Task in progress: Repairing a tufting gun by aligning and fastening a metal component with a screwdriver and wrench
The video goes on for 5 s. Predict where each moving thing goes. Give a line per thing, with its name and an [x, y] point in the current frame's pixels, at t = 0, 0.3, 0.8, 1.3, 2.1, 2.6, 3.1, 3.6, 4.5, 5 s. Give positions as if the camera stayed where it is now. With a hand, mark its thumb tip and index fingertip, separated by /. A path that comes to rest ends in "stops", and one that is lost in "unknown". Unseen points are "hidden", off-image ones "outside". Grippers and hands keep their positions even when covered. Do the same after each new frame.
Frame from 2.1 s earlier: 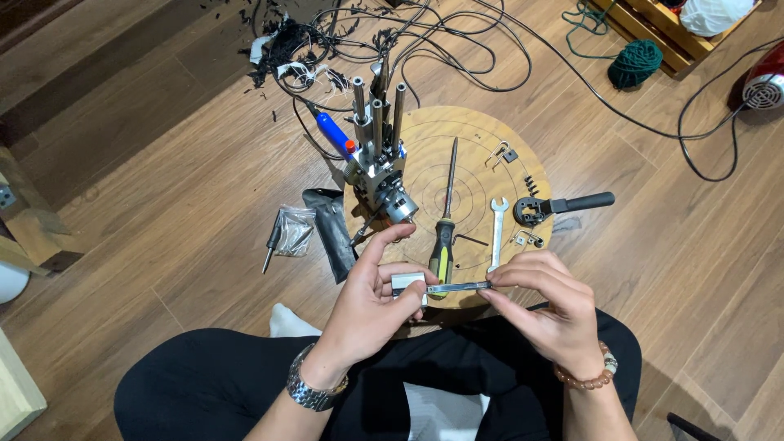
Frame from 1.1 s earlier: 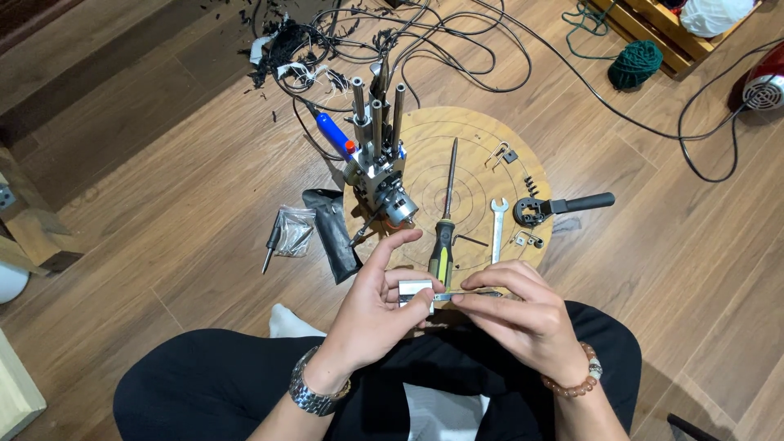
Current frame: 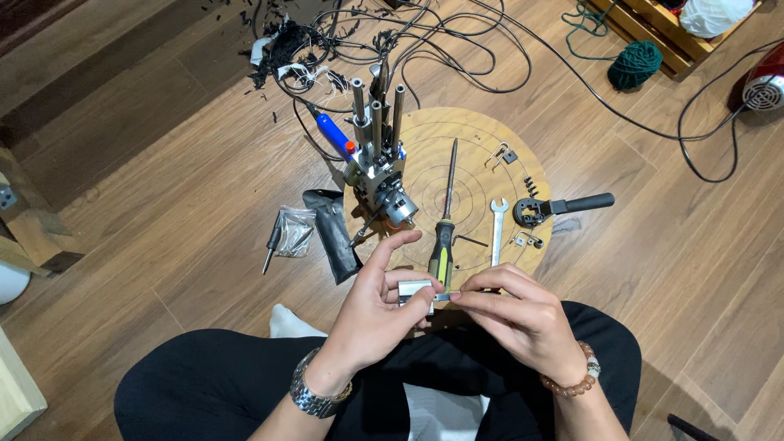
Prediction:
metal slider block with long blade: [429, 295] [430, 296] [430, 296] [426, 293] [416, 282] [415, 285] [416, 286] [426, 290] [431, 288] [436, 289]
left hand: [433, 291]/[423, 236] [432, 295]/[424, 237] [433, 294]/[423, 236] [423, 293]/[415, 233] [414, 276]/[405, 231] [416, 279]/[404, 231] [419, 283]/[405, 235] [427, 290]/[411, 251] stops
right hand: [466, 310]/[452, 299] [467, 308]/[453, 297] [467, 310]/[454, 298] [476, 310]/[488, 270] [465, 275]/[462, 263] [466, 271]/[463, 264] [446, 303]/[445, 294] [440, 300]/[437, 287] [441, 297]/[462, 274] [447, 299]/[467, 275]

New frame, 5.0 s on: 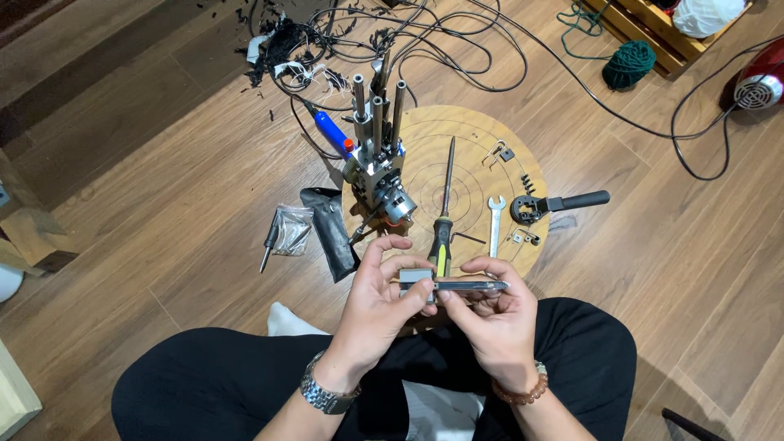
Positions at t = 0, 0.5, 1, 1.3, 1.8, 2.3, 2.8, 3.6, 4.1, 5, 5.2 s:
metal slider block with long blade: [434, 284] [433, 292] [435, 291] [434, 291] [431, 282] [429, 280] [426, 280] [336, 247] [355, 255] [372, 271] [367, 270]
black and yellow-green screwdriver: [442, 232] [442, 232] [442, 232] [442, 232] [442, 232] [442, 232] [442, 232] [441, 242] [556, 267] [536, 287] [533, 284]
left hand: [429, 284]/[410, 249] [427, 287]/[409, 251] [426, 287]/[413, 254] [426, 287]/[415, 256] [420, 279]/[425, 256] [417, 276]/[433, 261] [415, 276]/[427, 256] [324, 251]/[356, 226] [345, 257]/[372, 232] [361, 272]/[388, 245] [358, 267]/[380, 253]
right hand: [444, 295]/[464, 271] [441, 299]/[457, 271] [445, 304]/[463, 269] [445, 304]/[466, 269] [441, 298]/[458, 254] [437, 294]/[449, 232] [435, 300]/[467, 262] [420, 258]/[453, 229] [567, 291]/[552, 252] [536, 313]/[539, 276] [548, 309]/[557, 275]

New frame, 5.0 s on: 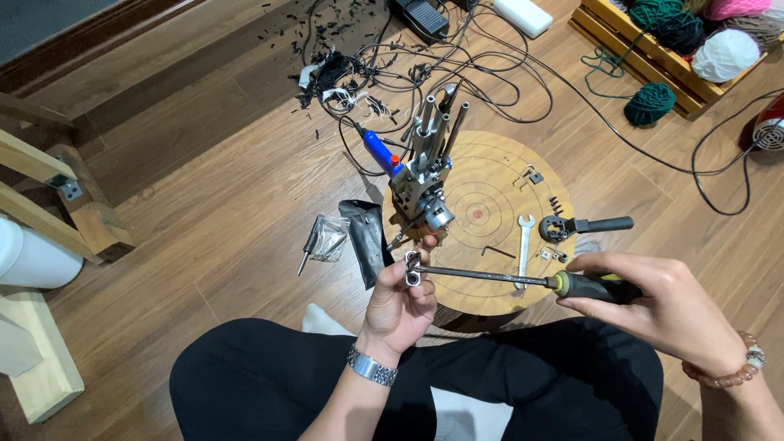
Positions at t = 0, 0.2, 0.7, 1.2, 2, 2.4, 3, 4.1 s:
black and yellow-green screwdriver: [568, 285] [565, 284] [567, 291] [573, 298] [576, 301] [573, 294] [569, 290] [563, 293]
right hand: [569, 309]/[571, 275] [580, 307]/[589, 275] [579, 319]/[591, 283] [589, 321]/[595, 304] [614, 331]/[615, 304] [629, 321]/[619, 288] [639, 287]/[595, 280] [617, 312]/[599, 285]

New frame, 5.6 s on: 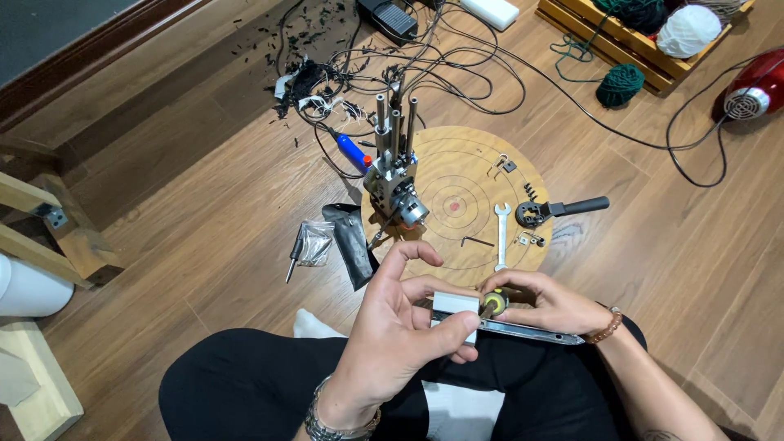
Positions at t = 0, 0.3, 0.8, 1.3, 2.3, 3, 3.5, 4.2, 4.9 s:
metal slider block with long blade: [472, 321] [473, 322] [464, 325] [465, 324] [365, 253] [352, 245] [351, 248] [356, 243] [357, 246]
left hand: [472, 321]/[438, 269] [477, 322]/[440, 272] [453, 313]/[438, 297] [456, 311]/[437, 300] [345, 237]/[390, 257] [330, 231]/[374, 254] [329, 232]/[371, 252] [338, 230]/[377, 254] [340, 234]/[378, 249]
right hand: [494, 318]/[481, 298] [493, 318]/[477, 299] [491, 320]/[476, 300] [493, 323]/[476, 301] [540, 327]/[531, 285] [529, 351]/[515, 311] [525, 340]/[509, 309] [519, 339]/[500, 296] [520, 331]/[495, 300]

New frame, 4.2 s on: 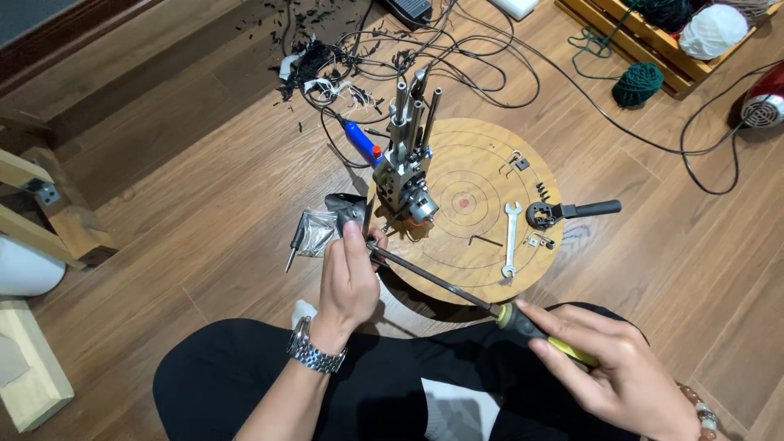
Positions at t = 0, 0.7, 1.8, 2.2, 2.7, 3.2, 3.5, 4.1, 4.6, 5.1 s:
metal slider block with long blade: [369, 240] [370, 243] [395, 257] [405, 267] [409, 273] [441, 239] [432, 247] [469, 210] [481, 207] [487, 180]
black and yellow-green screwdriver: [511, 318] [512, 318] [468, 222] [456, 231] stops
left hand: [350, 226]/[388, 251] [354, 230]/[390, 247] [365, 214]/[437, 250] [378, 219]/[451, 265] [387, 223]/[457, 275] [428, 253]/[441, 230] [421, 243]/[425, 208] [411, 192]/[382, 123] [415, 191]/[380, 138] [424, 200]/[380, 157]
right hand: [536, 349]/[517, 303] [536, 340]/[511, 306] [467, 250]/[477, 222] [449, 271]/[467, 220] [455, 236]/[457, 220] [452, 221]/[433, 221] [430, 259]/[416, 232] [471, 213]/[473, 184] [487, 205]/[476, 188] [491, 193]/[491, 157]

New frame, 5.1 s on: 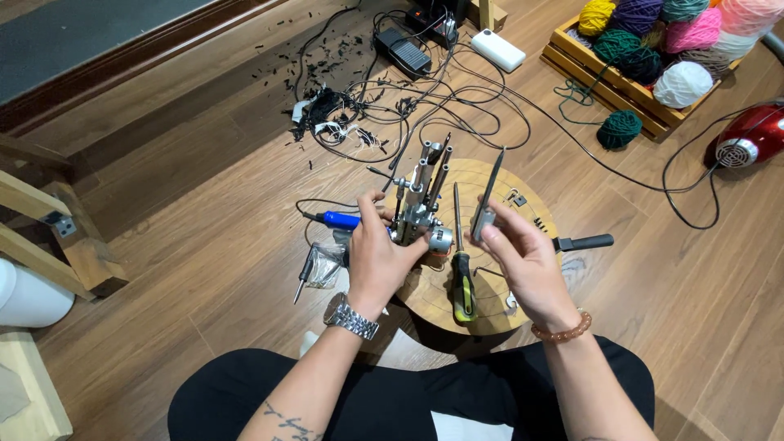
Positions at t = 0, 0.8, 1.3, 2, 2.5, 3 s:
metal slider block with long blade: [483, 219] [472, 141] [466, 141] [471, 139] [465, 145] [457, 145]
left hand: [425, 237]/[383, 198] [440, 238]/[389, 198] stops
right hand: [487, 231]/[486, 198] [470, 172]/[474, 118] [467, 175]/[465, 121] [470, 170]/[469, 125] [464, 179]/[462, 133] [456, 184]/[455, 138]

